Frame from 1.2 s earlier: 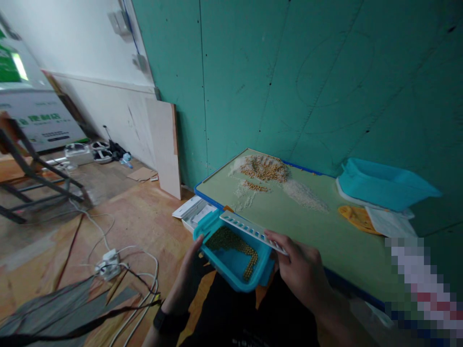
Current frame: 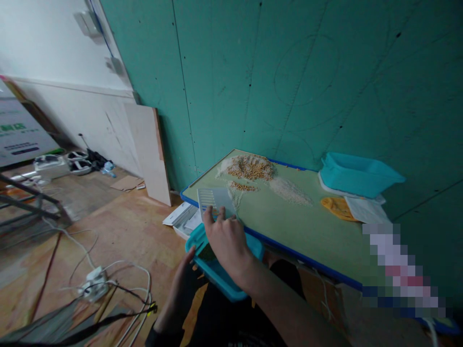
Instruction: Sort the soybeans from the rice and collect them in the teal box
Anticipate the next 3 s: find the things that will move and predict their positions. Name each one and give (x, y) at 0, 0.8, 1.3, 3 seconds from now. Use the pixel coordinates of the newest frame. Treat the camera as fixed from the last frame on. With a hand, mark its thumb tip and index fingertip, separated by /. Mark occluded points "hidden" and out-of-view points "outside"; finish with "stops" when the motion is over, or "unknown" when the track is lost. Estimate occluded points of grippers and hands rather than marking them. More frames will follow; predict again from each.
teal plastic box with soybeans: (219, 265) (225, 260) (227, 259) (220, 258)
white slotted plastic scraper: (216, 203) (236, 209) (259, 208) (249, 173)
right hand: (215, 224)/(210, 208) (247, 230)/(234, 215) (284, 230)/(263, 212) (258, 178)/(258, 173)

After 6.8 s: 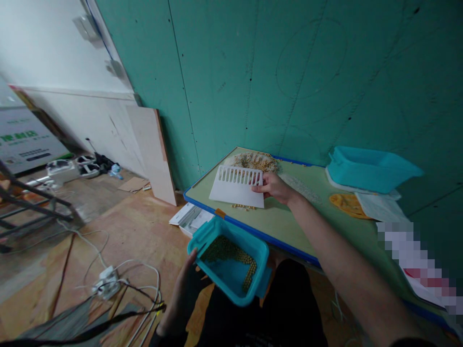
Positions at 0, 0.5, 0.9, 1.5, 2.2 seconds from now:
white slotted plastic scraper: (237, 186) (238, 186) (233, 190) (231, 192) (228, 193)
right hand: (250, 191)/(250, 185) (249, 191)/(249, 185) (246, 195)/(244, 188) (244, 196)/(243, 190) (241, 198)/(240, 192)

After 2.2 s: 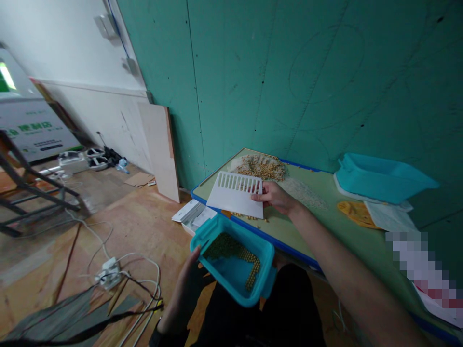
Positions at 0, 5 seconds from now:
white slotted plastic scraper: (236, 194) (264, 174)
right hand: (249, 199)/(247, 193) (272, 180)/(275, 177)

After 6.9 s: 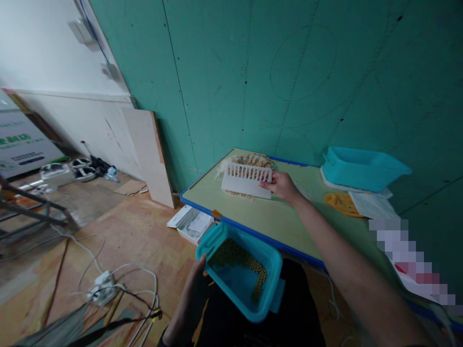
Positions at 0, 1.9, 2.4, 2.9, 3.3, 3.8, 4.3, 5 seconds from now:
teal plastic box with soybeans: (241, 270) hidden (241, 269) (230, 261) (223, 257) (223, 253) (227, 253) (227, 258)
white slotted plastic scraper: (247, 180) (240, 184) (237, 186) (235, 189) (232, 192) (233, 196) (233, 212) (217, 219)
right hand: (256, 185)/(258, 181) (250, 189)/(251, 185) (246, 191)/(248, 187) (245, 194)/(246, 189) (244, 197)/(243, 191) (245, 204)/(242, 200) (247, 222)/(242, 220) (245, 230)/(228, 224)

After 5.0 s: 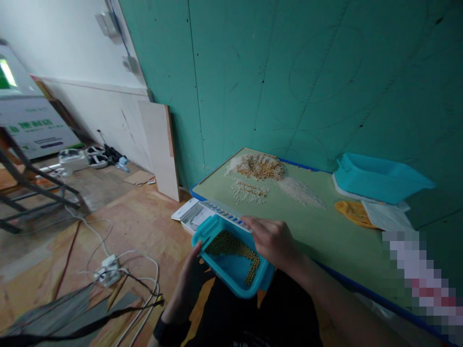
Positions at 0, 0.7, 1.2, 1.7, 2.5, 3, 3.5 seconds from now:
white slotted plastic scraper: (226, 215) (259, 183) (255, 184) (253, 184) (251, 184) (249, 183) (251, 191)
right hand: (254, 229)/(237, 221) (271, 192)/(269, 191) (267, 191)/(265, 190) (264, 191)/(263, 190) (263, 189)/(262, 188) (261, 190)/(259, 188) (264, 197)/(262, 194)

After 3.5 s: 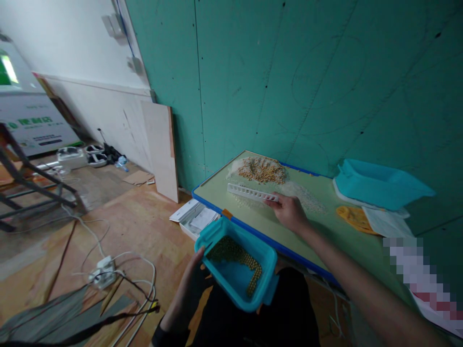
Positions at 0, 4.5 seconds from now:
white slotted plastic scraper: (252, 195) (289, 203)
right hand: (266, 200)/(264, 197) (311, 227)/(302, 217)

